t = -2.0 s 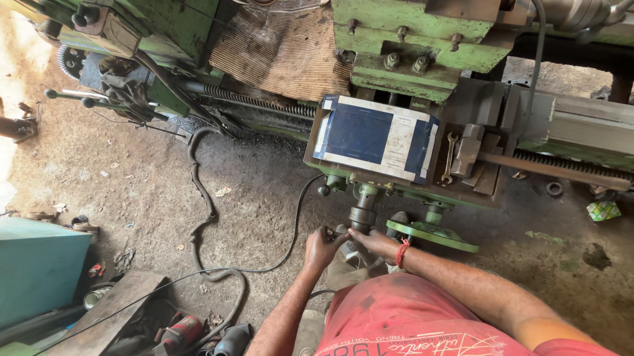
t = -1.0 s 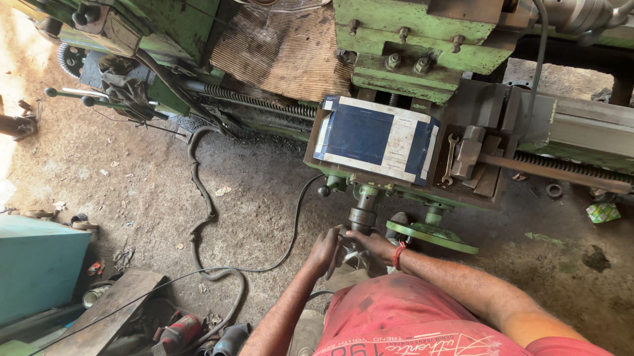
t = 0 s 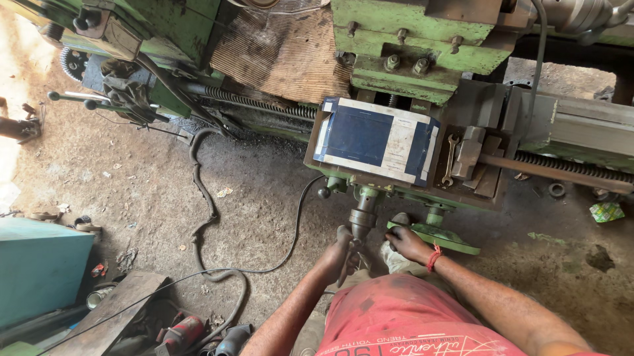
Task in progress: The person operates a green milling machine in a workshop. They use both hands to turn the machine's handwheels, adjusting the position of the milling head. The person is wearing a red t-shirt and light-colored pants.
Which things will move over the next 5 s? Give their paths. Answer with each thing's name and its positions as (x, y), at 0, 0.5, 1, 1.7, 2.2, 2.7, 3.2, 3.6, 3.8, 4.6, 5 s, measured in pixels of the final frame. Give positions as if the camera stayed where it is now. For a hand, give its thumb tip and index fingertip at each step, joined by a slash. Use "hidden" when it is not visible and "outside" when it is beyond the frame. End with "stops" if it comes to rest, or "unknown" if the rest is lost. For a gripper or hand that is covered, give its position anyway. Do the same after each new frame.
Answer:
left hand: (346, 231)/(357, 249) (351, 235)/(356, 247) (352, 238)/(359, 250) (357, 241)/(363, 246) (364, 247)/(368, 250) (371, 246)/(372, 250) (372, 245)/(377, 254) (373, 245)/(378, 252) (373, 245)/(376, 251) (372, 249)/(370, 247) (363, 244)/(357, 240)
right hand: (386, 237)/(390, 242) (377, 242)/(378, 235) (369, 231)/(367, 239) (414, 243)/(419, 233) (410, 243)/(409, 226) (404, 241)/(388, 228) stops

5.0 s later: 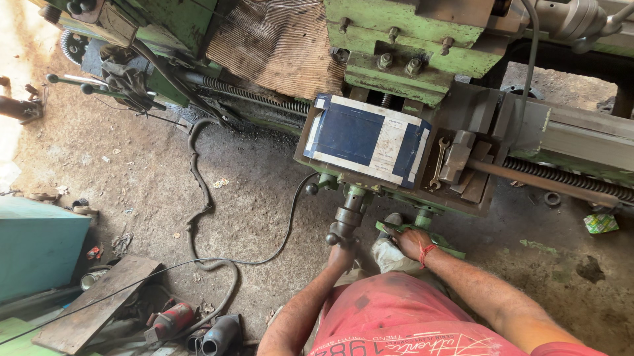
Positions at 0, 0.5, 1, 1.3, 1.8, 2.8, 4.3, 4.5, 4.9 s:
left hand: (357, 241)/(351, 237) (348, 237)/(339, 232) (338, 237)/(336, 235) (339, 238)/(335, 231) (340, 239)/(328, 230) (338, 240)/(317, 228) (338, 240)/(323, 246) (338, 239)/(327, 251) (328, 231)/(344, 244)

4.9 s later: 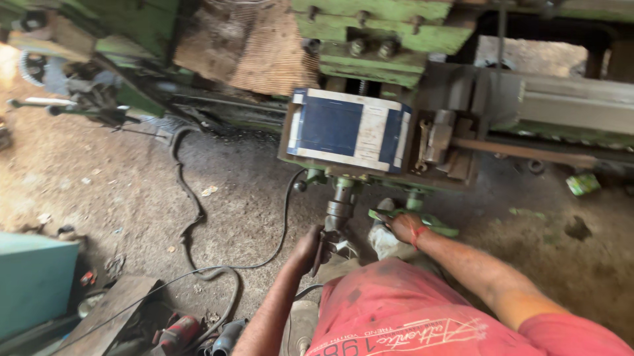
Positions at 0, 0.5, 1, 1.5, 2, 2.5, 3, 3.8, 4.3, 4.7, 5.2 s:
green handwheel: (413, 222) (414, 221) (412, 221) (411, 219) (408, 220) (411, 222) (407, 219) (409, 221) (386, 226) (385, 222) (389, 217)
left hand: (319, 223)/(336, 235) (329, 229)/(339, 234) (331, 229)/(337, 238) (334, 229)/(340, 235) (340, 229)/(344, 232) (346, 232)/(353, 240) (347, 232)/(354, 239) (352, 234)/(356, 241) (355, 225)/(356, 230) stops
right hand: (389, 224)/(374, 212) (391, 223)/(376, 212) (387, 224)/(376, 212) (387, 223)/(373, 210) (384, 223)/(373, 212) (380, 218)/(372, 210) (384, 219)/(368, 210) (388, 225)/(373, 212) (374, 225)/(362, 211) (372, 225)/(365, 213) (375, 218)/(373, 210)

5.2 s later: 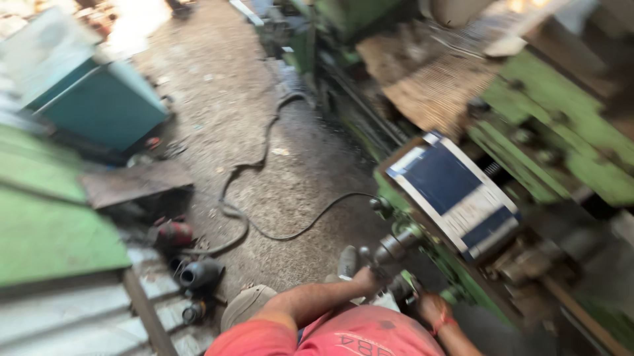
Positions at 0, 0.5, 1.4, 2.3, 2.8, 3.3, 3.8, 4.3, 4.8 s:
steel ball crank handle: (372, 265) (368, 269) (376, 276) (378, 277) (379, 275) (382, 275) (383, 276) (384, 268) (382, 271)
green handwheel: (425, 302) (444, 320) (449, 324) (450, 324) (452, 324) (453, 325) (452, 327) (449, 321) (448, 318)
left hand: (393, 284)/(389, 284) (385, 279)/(381, 275) (379, 267)/(378, 268) (381, 274)/(370, 257) (380, 274)/(363, 251) (383, 275)/(364, 253) (384, 274)/(364, 259) (387, 267)/(371, 260) (382, 257)/(379, 271)
right hand: (412, 291)/(413, 284) (418, 300)/(415, 284) (423, 307)/(422, 291) (427, 308)/(422, 291) (428, 309)/(423, 291) (428, 310)/(423, 291) (428, 310)/(423, 291) (423, 304)/(419, 289) (425, 304)/(419, 287)

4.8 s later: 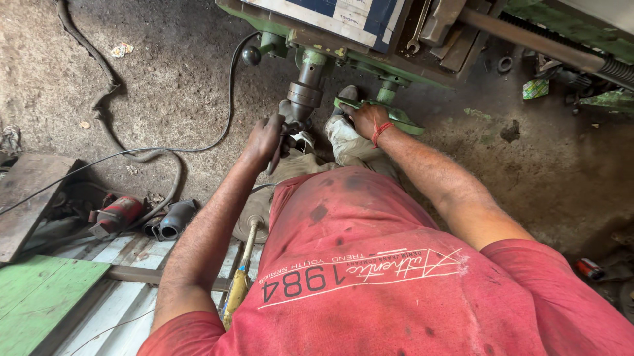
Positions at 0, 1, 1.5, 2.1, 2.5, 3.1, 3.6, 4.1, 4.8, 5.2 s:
left hand: (279, 114)/(287, 129) (305, 128)/(311, 135) (311, 134)/(311, 142) (317, 133)/(319, 140) (321, 133)/(324, 142) (323, 131)/(327, 136) (316, 129)/(316, 137) (305, 124)/(299, 124) (284, 125)/(284, 117) (281, 128)/(272, 116)

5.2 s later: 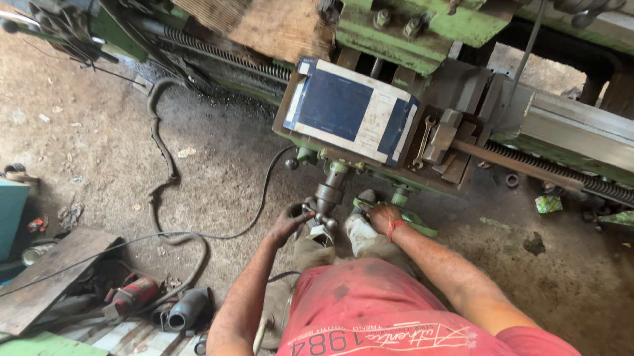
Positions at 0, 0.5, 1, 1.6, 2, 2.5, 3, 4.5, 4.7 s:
left hand: (312, 214)/(305, 204) (315, 210)/(302, 199) (316, 214)/(298, 202) (319, 213)/(296, 202) (320, 213)/(295, 201) (313, 211)/(298, 206) (301, 204)/(302, 210) (328, 220)/(323, 226) (331, 222)/(327, 226)

